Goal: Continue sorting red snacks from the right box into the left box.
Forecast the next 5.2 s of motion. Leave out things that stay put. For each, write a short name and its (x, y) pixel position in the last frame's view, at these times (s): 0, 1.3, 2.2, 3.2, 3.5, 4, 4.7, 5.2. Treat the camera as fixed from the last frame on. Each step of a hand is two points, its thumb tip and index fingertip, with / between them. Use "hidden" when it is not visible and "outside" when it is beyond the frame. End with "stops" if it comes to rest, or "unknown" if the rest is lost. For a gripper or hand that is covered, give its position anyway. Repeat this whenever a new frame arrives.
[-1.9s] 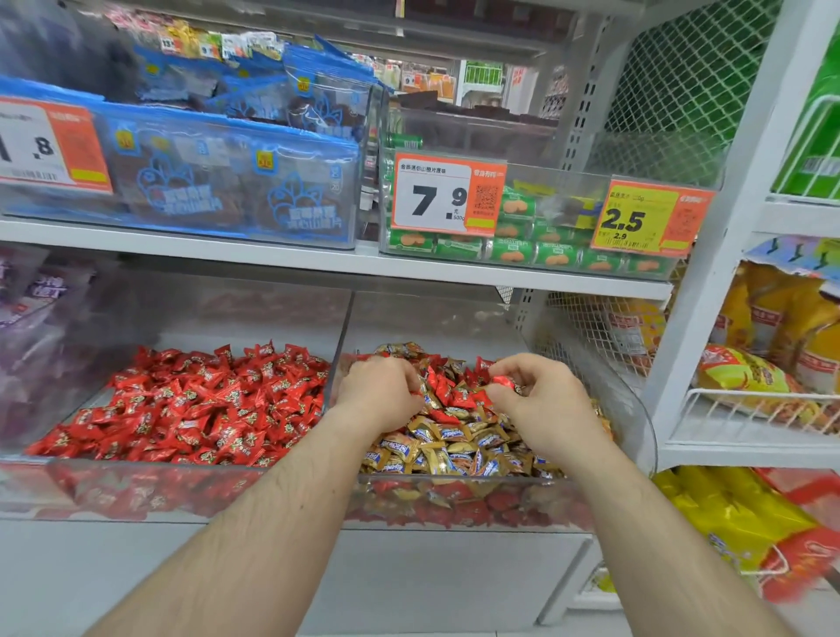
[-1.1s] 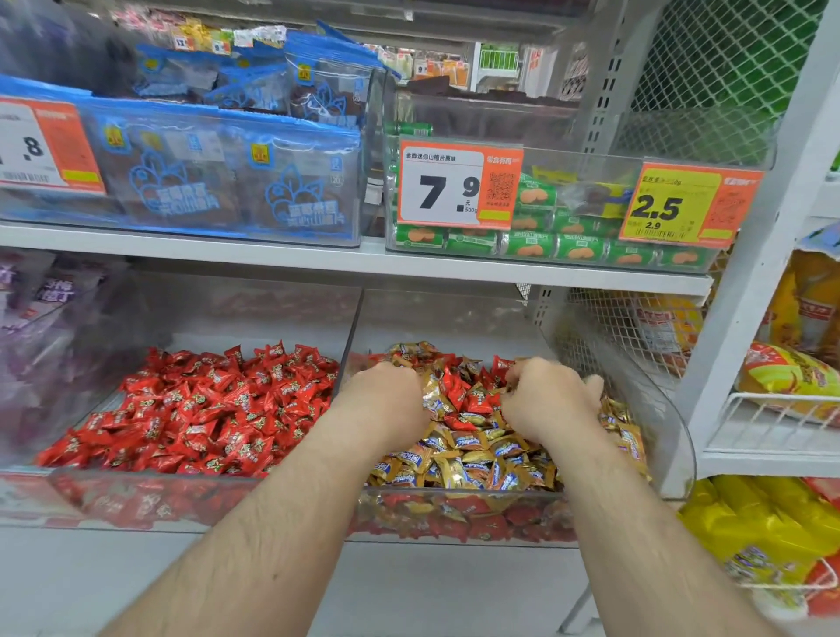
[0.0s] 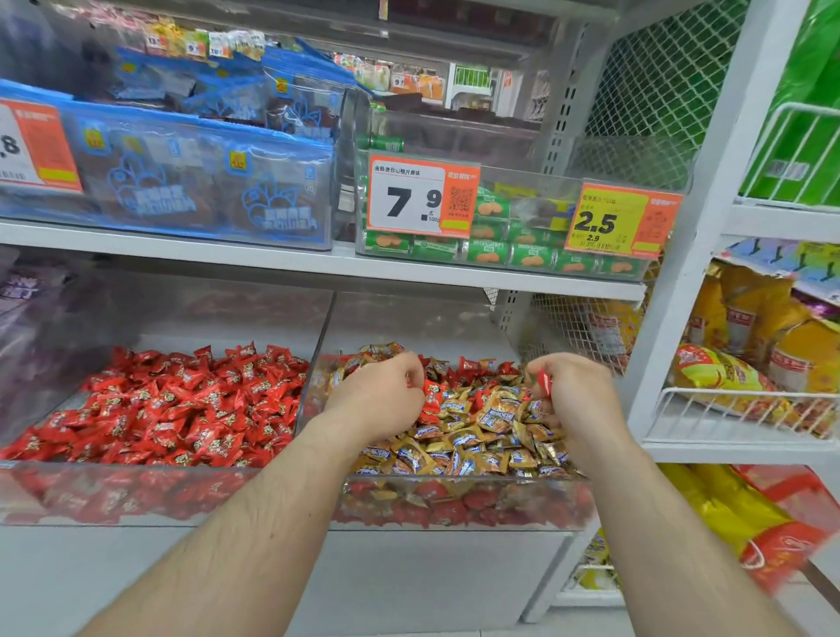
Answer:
bunch of red wrapped candies: (543, 384) (267, 369) hidden hidden hidden hidden hidden hidden
bunch of red wrapped candies: (427, 387) (194, 349) hidden hidden hidden hidden hidden hidden
left hand: (412, 383)/(421, 388) (230, 335)/(225, 357) (297, 346)/(314, 335) (385, 389)/(378, 355) (385, 382)/(379, 347) (377, 400)/(408, 367) (405, 382)/(415, 380) (412, 362)/(413, 391)
right hand: (541, 374)/(525, 376) (256, 387)/(278, 384) (305, 393)/(310, 403) (392, 356)/(401, 372) (392, 375)/(400, 397) (431, 423)/(423, 392) (483, 427)/(477, 380) (498, 397)/(491, 371)

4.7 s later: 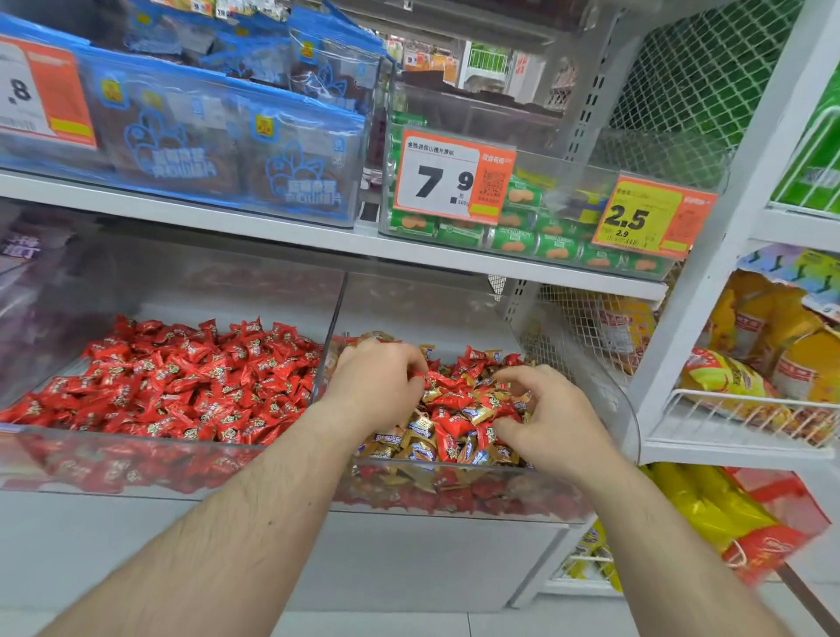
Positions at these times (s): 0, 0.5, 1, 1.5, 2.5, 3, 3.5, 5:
bunch of red wrapped candies: hidden (535, 389) (572, 369) (531, 417) (510, 363) (283, 325) hidden hidden
bunch of red wrapped candies: hidden hidden (439, 367) (397, 360) (430, 367) (213, 316) hidden hidden
left hand: (419, 368)/(429, 367) (428, 348)/(427, 377) (459, 375)/(439, 370) (381, 375)/(400, 374) (441, 378)/(424, 371) (227, 335)/(203, 327) (186, 376)/(193, 329) (337, 335)/(343, 297)
right hand: (496, 417)/(491, 370) (512, 389)/(506, 362) (557, 366)/(542, 347) (507, 420)/(522, 410) (489, 363)/(495, 380) (262, 305)/(266, 308) (233, 336)/(235, 347) (422, 393)/(421, 383)

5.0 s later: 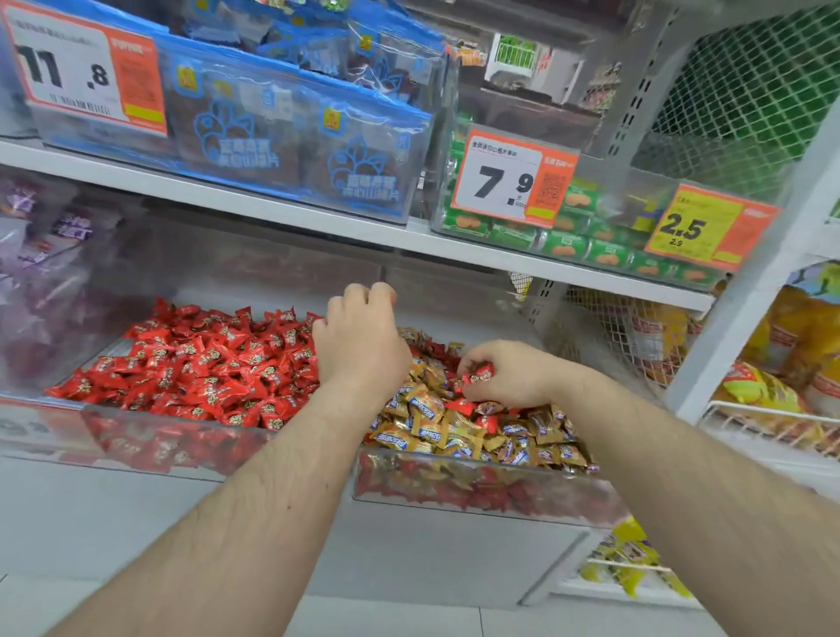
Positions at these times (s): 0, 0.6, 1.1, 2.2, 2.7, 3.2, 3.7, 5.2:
bunch of red wrapped candies: hidden hidden hidden (569, 378) (587, 376) (606, 374) (601, 399) hidden
bunch of red wrapped candies: hidden hidden hidden hidden hidden (469, 360) (488, 385) hidden
left hand: (381, 330)/(388, 292) (469, 395)/(475, 375) (444, 377)/(475, 379) (461, 391)/(460, 397) (476, 414)/(472, 410) (471, 367)/(471, 356) (502, 389)/(489, 371) (381, 316)/(401, 301)
right hand: (460, 391)/(457, 381) (531, 414)/(521, 380) (534, 438)/(508, 394) (578, 368)/(585, 392) (532, 403)/(540, 379) (590, 366)/(601, 393) (593, 401)/(586, 368) (508, 316)/(494, 319)

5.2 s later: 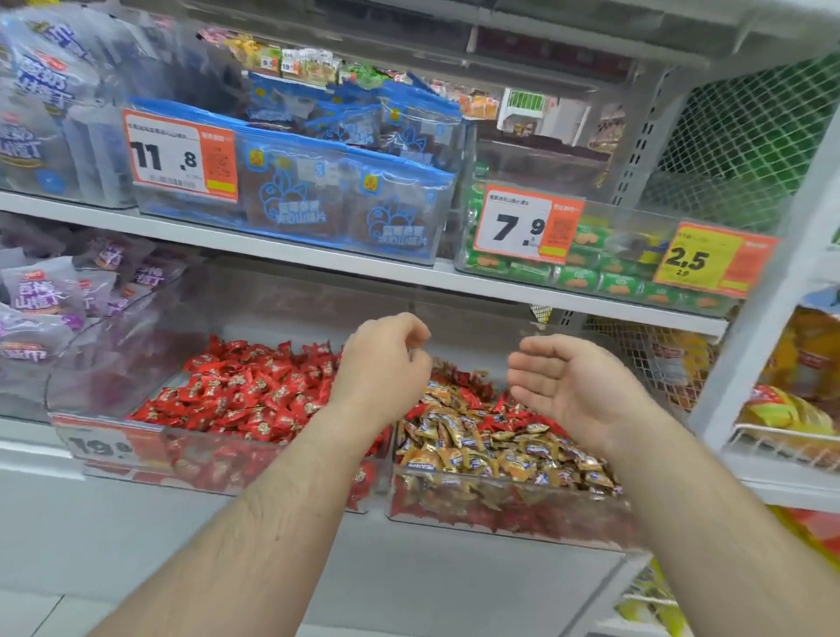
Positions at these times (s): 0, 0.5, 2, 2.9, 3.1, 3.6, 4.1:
bunch of red wrapped candies: hidden hidden (476, 365) hidden hidden (501, 378) (427, 347)
bunch of red wrapped candies: hidden hidden hidden (572, 406) (566, 409) (549, 419) (554, 420)
left hand: (413, 347)/(430, 332) (510, 393)/(523, 392) (492, 373)/(495, 354) (501, 402)/(498, 406) (490, 419)/(479, 408) (492, 373)/(494, 381) (409, 342)/(409, 347)
right hand: (528, 344)/(515, 347) (580, 411)/(576, 404) (548, 438)/(549, 408) (574, 420)/(559, 384) (600, 389)/(586, 397) (555, 422)/(531, 408) (563, 419)/(549, 408)

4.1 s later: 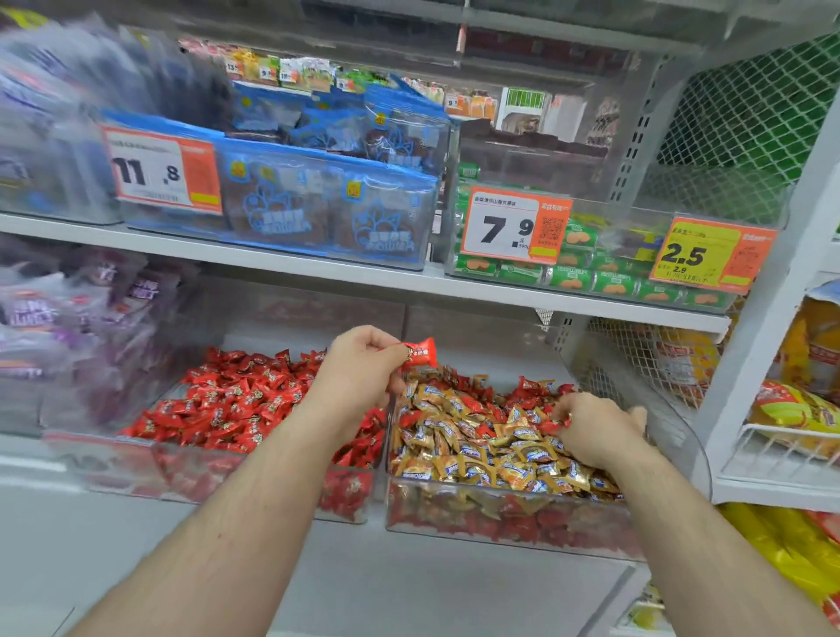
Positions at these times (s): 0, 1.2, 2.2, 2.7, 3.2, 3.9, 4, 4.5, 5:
bunch of red wrapped candies: (419, 353) (176, 396) hidden hidden hidden hidden hidden hidden hidden
bunch of red wrapped candies: hidden hidden hidden hidden hidden hidden hidden (625, 406) (577, 429)
left hand: (401, 349)/(401, 354) (226, 426)/(240, 434) (420, 359)/(399, 330) (403, 375)/(397, 326) (398, 377)/(404, 329) (469, 414)/(510, 396) (482, 417)/(519, 401) (476, 393)/(501, 404) (491, 441)/(513, 438)
right hand: (564, 422)/(550, 412) (305, 434)/(307, 400) (497, 395)/(487, 398) (428, 364)/(451, 375) (457, 413)/(457, 392) (550, 437)/(546, 420) (565, 437)/(557, 425) (630, 418)/(629, 398) (562, 432)/(569, 417)

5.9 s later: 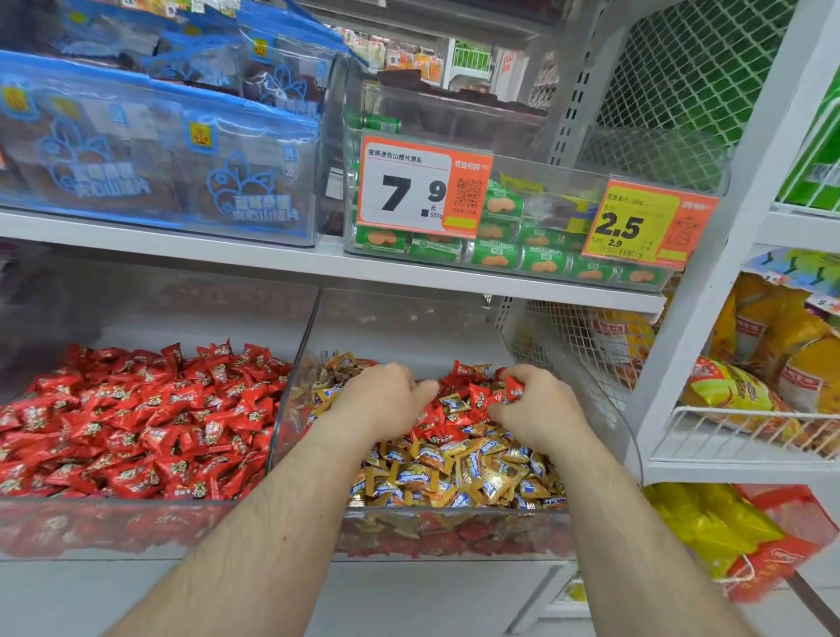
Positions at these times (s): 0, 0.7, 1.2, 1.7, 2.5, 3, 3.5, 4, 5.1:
bunch of red wrapped candies: (509, 390) (545, 387) (447, 390) (381, 356) (193, 370) hidden hidden hidden hidden
bunch of red wrapped candies: hidden (430, 413) (333, 324) (317, 342) (122, 361) hidden hidden hidden hidden
red wrapped candy: hidden hidden hidden hidden hidden hidden hidden (486, 398) (454, 376)
left hand: (436, 380)/(407, 412) (435, 418)/(429, 395) (345, 319)/(349, 330) (325, 339)/(327, 344) (123, 368)/(134, 354) (214, 349)/(227, 342) (424, 396)/(441, 399) (431, 424)/(436, 413) (435, 384)/(431, 384)
right hand: (492, 406)/(499, 370) (524, 390)/(529, 404) (442, 376)/(449, 393) (380, 336)/(377, 350) (176, 354)/(175, 350) (310, 325)/(297, 339) (532, 368)/(523, 370) (502, 401)/(481, 377) (454, 399)/(454, 396)

